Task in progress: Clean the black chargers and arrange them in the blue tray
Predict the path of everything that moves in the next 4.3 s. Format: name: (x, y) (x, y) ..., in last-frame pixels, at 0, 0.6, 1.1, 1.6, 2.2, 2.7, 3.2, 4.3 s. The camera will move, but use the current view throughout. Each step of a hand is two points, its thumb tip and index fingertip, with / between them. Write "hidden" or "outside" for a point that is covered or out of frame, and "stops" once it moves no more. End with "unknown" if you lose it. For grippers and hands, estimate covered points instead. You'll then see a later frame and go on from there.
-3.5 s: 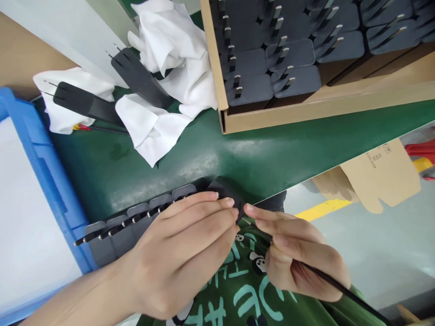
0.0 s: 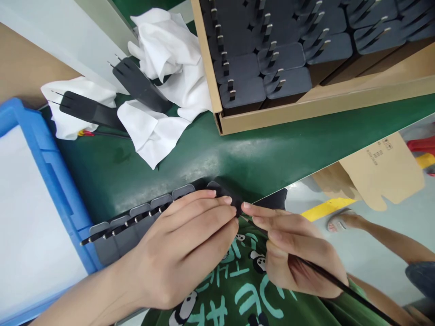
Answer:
black tweezers: (317, 269) (317, 269) hidden hidden (310, 276) (312, 276) (329, 268) (341, 254)

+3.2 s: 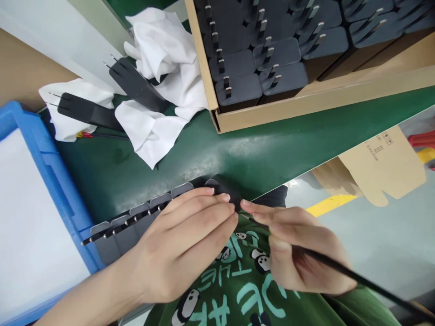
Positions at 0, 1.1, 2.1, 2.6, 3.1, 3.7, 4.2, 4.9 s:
black tweezers: (326, 261) (338, 247) (310, 261) (327, 262) (345, 263) (251, 252) (243, 251) (311, 279)
black charger: (224, 190) (225, 190) (223, 192) (224, 191) (220, 198) (218, 203) (219, 198) (219, 199)
left hand: (218, 228)/(235, 222) (216, 226)/(235, 222) (217, 228)/(234, 224) (220, 225)/(234, 223) (229, 238)/(239, 235) (218, 235)/(230, 227) (219, 239)/(231, 226) (221, 236)/(233, 226)
right hand: (270, 231)/(268, 225) (287, 229)/(283, 222) (264, 233)/(261, 230) unknown

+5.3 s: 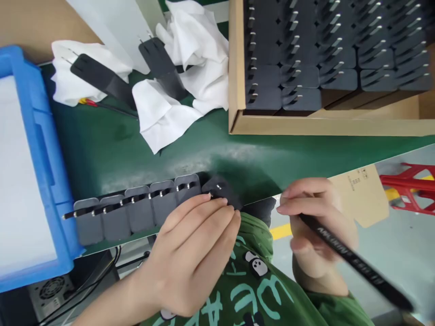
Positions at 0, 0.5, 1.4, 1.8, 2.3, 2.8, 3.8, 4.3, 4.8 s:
black tweezers: (340, 249) (328, 252) (310, 257) (313, 259) (315, 260) (325, 222) (307, 200) (263, 155) (255, 140)
black charger: (222, 193) (226, 191) (224, 191) (225, 192) (224, 192) (226, 191) (222, 194) (220, 199) (208, 201)
stack of black chargers: (188, 188) (188, 188) (188, 188) (188, 188) (188, 188) (188, 188) (188, 188) (188, 188) (190, 198)
left hand: (223, 232)/(237, 222) (224, 232)/(234, 223) (257, 250)/(255, 223) (222, 236)/(234, 224) (223, 227)/(233, 221) (224, 231)/(238, 220) (224, 236)/(232, 227) (201, 289)/(218, 284) (153, 247)/(129, 197)

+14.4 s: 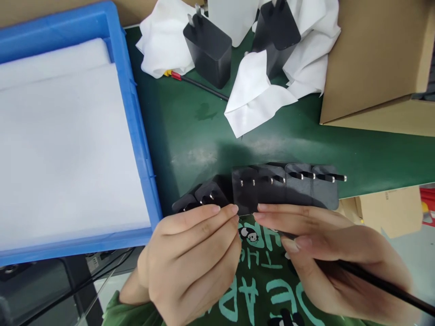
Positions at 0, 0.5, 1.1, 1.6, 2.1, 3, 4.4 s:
black tweezers: (350, 267) (341, 266) (340, 266) (332, 270) outside (299, 149) hidden
stack of black chargers: (213, 196) (212, 196) (211, 197) (211, 197) (214, 204) (222, 196) (221, 228)
left hand: (234, 238)/(236, 242) (233, 239)/(235, 242) (231, 241)/(233, 243) (231, 242)/(233, 245) (275, 318)/(282, 304) (258, 227)/(217, 161) unknown
right hand: (293, 240)/(288, 257) (292, 240)/(297, 252) (288, 241)/(297, 249) (279, 243)/(281, 261) (412, 183)/(402, 166) (297, 224)/(317, 158) unknown

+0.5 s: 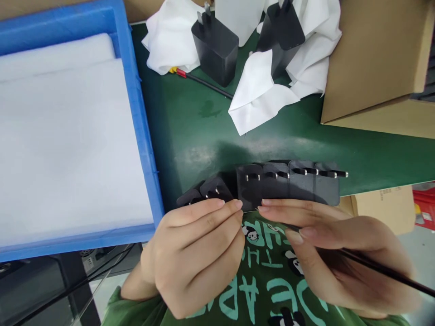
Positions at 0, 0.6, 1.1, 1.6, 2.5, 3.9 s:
black tweezers: (347, 254) (346, 255) (339, 258) outside (305, 144) hidden
black charger: (327, 184) (327, 184) (327, 184) (327, 184) (334, 179) hidden
stack of black chargers: (217, 191) (216, 191) (216, 191) (219, 198) (229, 189) (231, 218)
stack of black chargers: (302, 181) (302, 181) (302, 181) (302, 181) (311, 182) hidden
left hand: (237, 234)/(239, 237) (235, 236)/(236, 238) (235, 237)/(237, 240) (280, 309)/(287, 295) (264, 218)/(224, 155) unknown
right hand: (295, 234)/(303, 242) (291, 236)/(303, 240) (283, 237)/(287, 252) (410, 179)/(400, 163) (301, 217)/(322, 153) unknown

